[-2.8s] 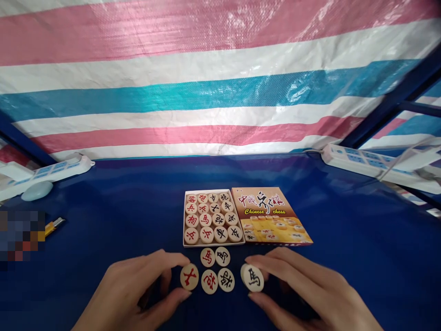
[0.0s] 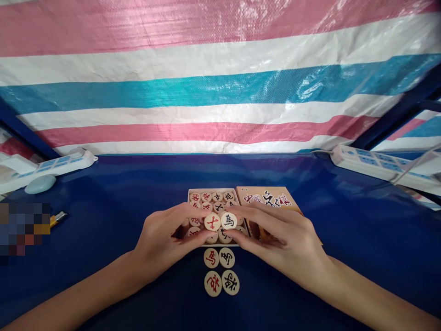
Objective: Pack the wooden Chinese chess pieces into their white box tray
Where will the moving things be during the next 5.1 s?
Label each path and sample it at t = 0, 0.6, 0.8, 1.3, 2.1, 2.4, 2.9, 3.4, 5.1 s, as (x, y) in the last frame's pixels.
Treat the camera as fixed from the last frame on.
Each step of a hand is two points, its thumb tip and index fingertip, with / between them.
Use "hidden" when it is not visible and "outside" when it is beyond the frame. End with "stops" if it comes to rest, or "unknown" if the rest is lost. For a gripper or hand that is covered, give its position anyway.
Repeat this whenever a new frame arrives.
wooden chess piece with red 士: (212, 222) (212, 222) (212, 221) (212, 220) (206, 205) stops
wooden chess piece with black 馬: (229, 221) (229, 222) (228, 222) (228, 219) (218, 206) stops
wooden chess piece with red 炮: (213, 283) (213, 283) (213, 283) (213, 283) (213, 283) (213, 283) (213, 283) (213, 283) (223, 294)
left hand: (209, 231)/(209, 218) (209, 228)/(209, 217) (209, 229)/(209, 216) (209, 226)/(208, 213) (199, 204)/(205, 201) (198, 203)/(205, 200) (194, 205)/(201, 209) (201, 298)/(200, 271) (210, 296)/(221, 284)
right hand: (237, 231)/(230, 212) (235, 232)/(228, 213) (235, 232)/(227, 213) (233, 229)/(226, 210) (229, 216)/(218, 211) (232, 211)/(216, 198) (239, 232)/(223, 217) unknown

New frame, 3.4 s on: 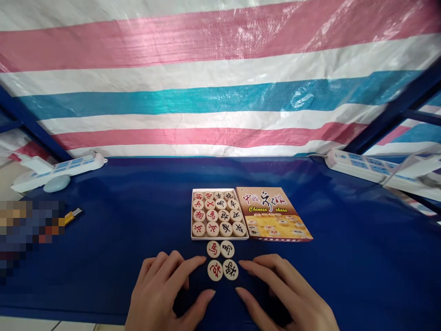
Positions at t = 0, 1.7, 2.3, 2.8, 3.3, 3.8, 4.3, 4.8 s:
wooden chess piece with red 炮: (215, 270) (224, 276) (212, 208) (213, 209) (212, 209) (211, 204) (213, 209) (213, 216)
wooden chess piece with black 將: (230, 269) hidden (232, 206) (227, 211) (227, 207) (226, 207) (225, 207) (226, 217)
left hand: (205, 284)/(203, 259) (213, 279)/(222, 268) (209, 217)/(210, 200) (213, 218)/(213, 206) (216, 216)/(212, 205) (211, 214)/(212, 201) (215, 219)/(213, 206) (218, 225)/(211, 212)

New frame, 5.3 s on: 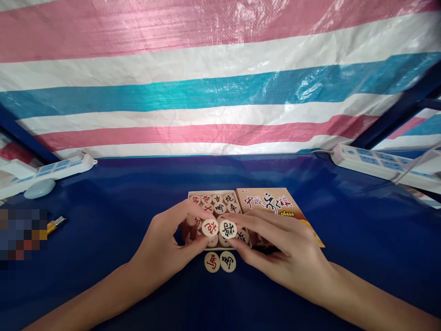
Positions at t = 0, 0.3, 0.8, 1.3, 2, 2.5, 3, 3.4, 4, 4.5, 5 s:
wooden chess piece with red 炮: (210, 227) (211, 226) (211, 226) (211, 226) (211, 225) (200, 204) (195, 197) stops
wooden chess piece with black 將: (228, 229) (228, 227) (228, 225) (229, 227) (228, 225) (233, 209) (230, 196) stops
left hand: (209, 235)/(209, 223) (206, 234)/(212, 217) (204, 231)/(212, 217) (206, 232)/(211, 216) (207, 228)/(214, 215) (199, 212)/(202, 198) (193, 197)/(197, 189) (190, 197)/(196, 192) (191, 199)/(199, 198) (187, 195)/(196, 192) (203, 262)/(211, 262)
right hand: (238, 239)/(227, 221) (239, 239)/(230, 218) (240, 237)/(229, 217) (239, 239)/(230, 220) (238, 235)/(229, 216) (239, 221)/(234, 204) (236, 200)/(231, 191) (240, 202)/(232, 198) (244, 213)/(226, 202) (241, 240)/(237, 240) (249, 287)/(228, 263)

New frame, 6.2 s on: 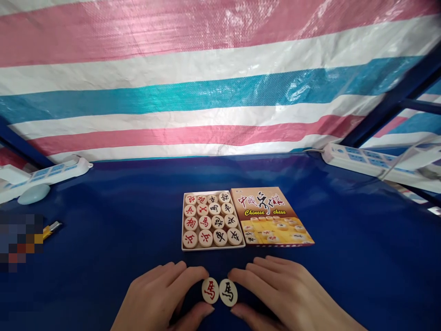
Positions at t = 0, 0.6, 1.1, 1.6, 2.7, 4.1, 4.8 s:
wooden chess piece with red 馬: (210, 291) (210, 291) (203, 239) (207, 227) stops
wooden chess piece with black 馬: (228, 292) (228, 291) (234, 239) (224, 224) (224, 228) (223, 224) (223, 223)
left hand: (208, 297)/(207, 275) (208, 297)/(211, 278) (190, 243)/(199, 230) (198, 233)/(203, 220) stops
right hand: (235, 301)/(231, 282) (235, 299)/(228, 289) (246, 252)/(230, 230) (234, 234)/(221, 215) (233, 239)/(219, 219) (233, 235)/(221, 216) (234, 233)/(222, 215)

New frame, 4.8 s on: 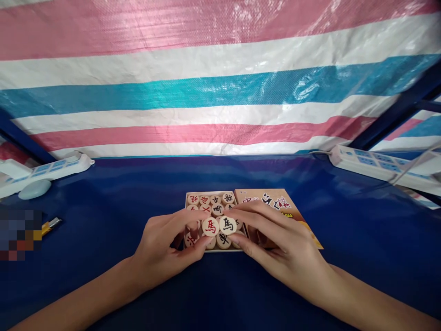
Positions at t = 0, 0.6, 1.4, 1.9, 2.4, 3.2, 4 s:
wooden chess piece with red 馬: (210, 226) (211, 230) (213, 234) (213, 232) (213, 229) (211, 226) (199, 190)
wooden chess piece with black 馬: (227, 224) (228, 227) (229, 226) (230, 227) (231, 226) (229, 225) (231, 201)
left hand: (203, 232)/(208, 218) (205, 234)/(208, 222) (206, 240)/(209, 226) (205, 237)/(208, 225) (205, 236)/(209, 221) (205, 232)/(210, 218) (193, 199)/(195, 192)
right hand: (239, 235)/(227, 216) (237, 238)/(228, 220) (239, 237)/(229, 219) (238, 239)/(231, 219) (239, 238)/(231, 218) (239, 236)/(229, 219) (234, 213)/(228, 197)

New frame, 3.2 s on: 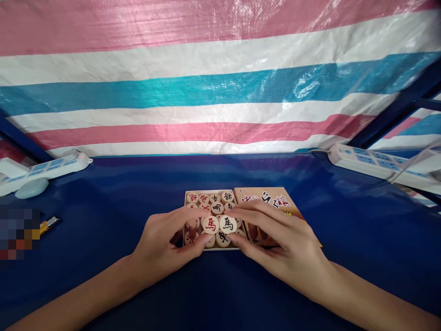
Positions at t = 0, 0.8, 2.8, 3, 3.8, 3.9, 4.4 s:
wooden chess piece with red 馬: (210, 224) (199, 189) (205, 196) hidden hidden hidden hidden
wooden chess piece with black 馬: (228, 223) (231, 200) (216, 196) hidden hidden hidden hidden
printed Chinese chess box lid: (275, 216) (275, 216) hidden hidden (214, 221) stops
left hand: (205, 231)/(209, 217) (193, 198)/(195, 191) unknown
right hand: (238, 235)/(228, 218) (234, 212)/(227, 196) unknown

